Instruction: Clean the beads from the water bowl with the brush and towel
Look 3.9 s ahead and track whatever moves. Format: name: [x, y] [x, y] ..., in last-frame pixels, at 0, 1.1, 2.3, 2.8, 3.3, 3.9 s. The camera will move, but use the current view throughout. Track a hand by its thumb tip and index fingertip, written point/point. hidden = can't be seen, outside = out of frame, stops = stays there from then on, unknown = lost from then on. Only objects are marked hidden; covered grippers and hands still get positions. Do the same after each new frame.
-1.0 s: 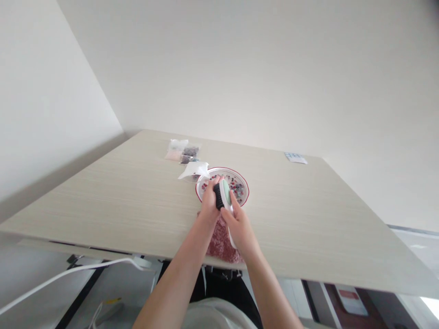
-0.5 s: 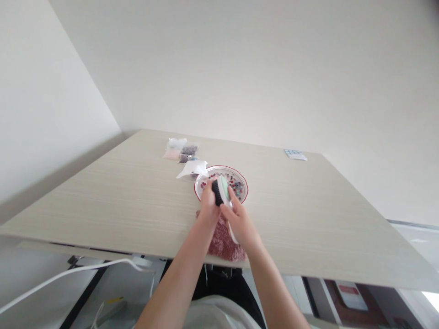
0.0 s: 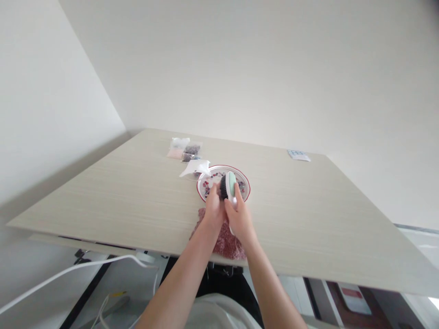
white brush with black bristles: [230, 197] [239, 202] hidden [224, 209] [230, 200] [228, 200]
right hand: [226, 201]/[236, 185] [236, 201]/[244, 187] unknown

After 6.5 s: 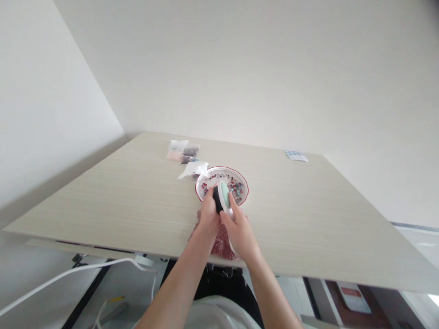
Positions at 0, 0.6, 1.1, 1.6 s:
white brush with black bristles: [226, 208] [223, 205] [256, 206] [263, 205]
left hand: [217, 185]/[222, 185] [215, 183]/[220, 181] [218, 192]/[224, 189] [213, 196]/[211, 196]
right hand: [224, 211]/[232, 193] [224, 210]/[231, 189] [253, 210]/[251, 202] [260, 209]/[261, 213]

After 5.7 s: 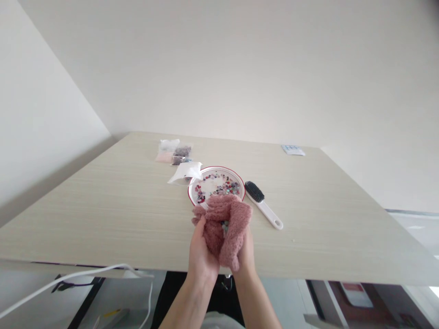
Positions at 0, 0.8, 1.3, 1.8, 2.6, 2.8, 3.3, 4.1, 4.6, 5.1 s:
pink towel: [223, 226] [213, 220] [214, 220] [210, 220] [213, 215] [217, 213] [216, 207] [214, 215] [213, 213] [207, 214]
left hand: [207, 216]/[209, 208] [207, 226]/[219, 218] [212, 211]/[217, 208] [207, 210]/[213, 201] [206, 210]/[210, 202] [216, 222]/[217, 210] [215, 207]/[215, 199] [209, 218]/[212, 209] [211, 217]/[215, 210] [203, 213]/[208, 205]
right hand: [232, 211]/[222, 205] [219, 228]/[225, 217] [214, 219]/[213, 224] [211, 211]/[210, 221] [221, 210]/[227, 201] [225, 201]/[227, 193] [216, 214]/[221, 200] [227, 204]/[230, 198] [223, 212]/[223, 205] [213, 225]/[214, 209]

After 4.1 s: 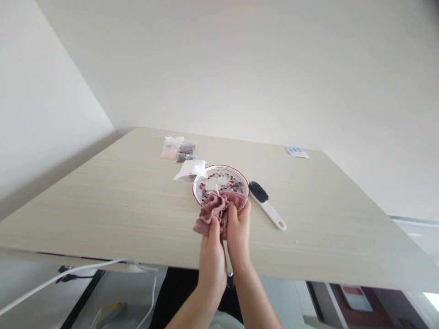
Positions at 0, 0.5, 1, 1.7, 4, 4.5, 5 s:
pink towel: [219, 213] [219, 211] [212, 212] [223, 222] [206, 240] [222, 239] [219, 236]
small handful of beads: hidden hidden hidden [226, 229] hidden [180, 228] [185, 215]
left hand: [215, 216]/[218, 207] [217, 215]/[220, 208] [209, 210]/[214, 203] [209, 214]/[217, 204] [179, 203]/[183, 204] [180, 213]/[176, 213] [180, 205]/[186, 195]
right hand: [233, 203]/[235, 197] [228, 210]/[228, 203] [219, 222]/[219, 207] [239, 216]/[225, 207] [213, 248]/[200, 230] [236, 231]/[251, 216] [216, 260]/[208, 238]

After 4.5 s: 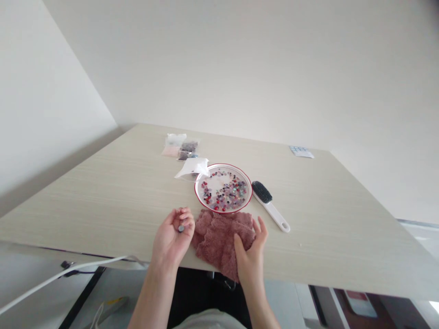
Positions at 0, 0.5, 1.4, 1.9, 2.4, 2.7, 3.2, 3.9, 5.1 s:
small handful of beads: [181, 228] [186, 214] [191, 181] hidden hidden hidden hidden hidden hidden
left hand: [180, 212]/[177, 212] [181, 204]/[187, 194] [175, 174]/[189, 165] unknown
right hand: [238, 232]/[254, 217] [217, 261]/[209, 239] [218, 261]/[209, 240] [219, 261]/[209, 240] [220, 260]/[209, 241] [219, 261]/[209, 241] [220, 261]/[209, 241] [220, 254]/[213, 238] [193, 184]/[191, 183]

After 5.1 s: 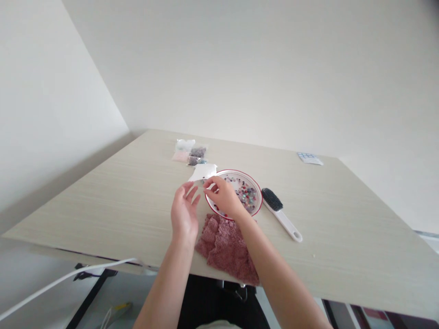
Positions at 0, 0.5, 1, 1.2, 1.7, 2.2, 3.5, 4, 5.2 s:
small handful of beads: hidden hidden hidden hidden hidden hidden [237, 194] [229, 194] [226, 192]
left hand: [185, 188]/[190, 185] [192, 197]/[197, 195] [223, 207]/[227, 208] [229, 211]/[231, 217] [237, 211]/[240, 212] [244, 200]/[242, 190] [244, 184]/[242, 185] [233, 182]/[233, 183] [234, 184]/[237, 170]
right hand: [206, 190]/[203, 189] [211, 183]/[210, 184] [265, 199]/[263, 198] [271, 200]/[268, 198] [273, 202]/[269, 196] [276, 200]/[272, 196] [279, 200]/[274, 197] [279, 200]/[275, 196] [279, 220]/[283, 204]

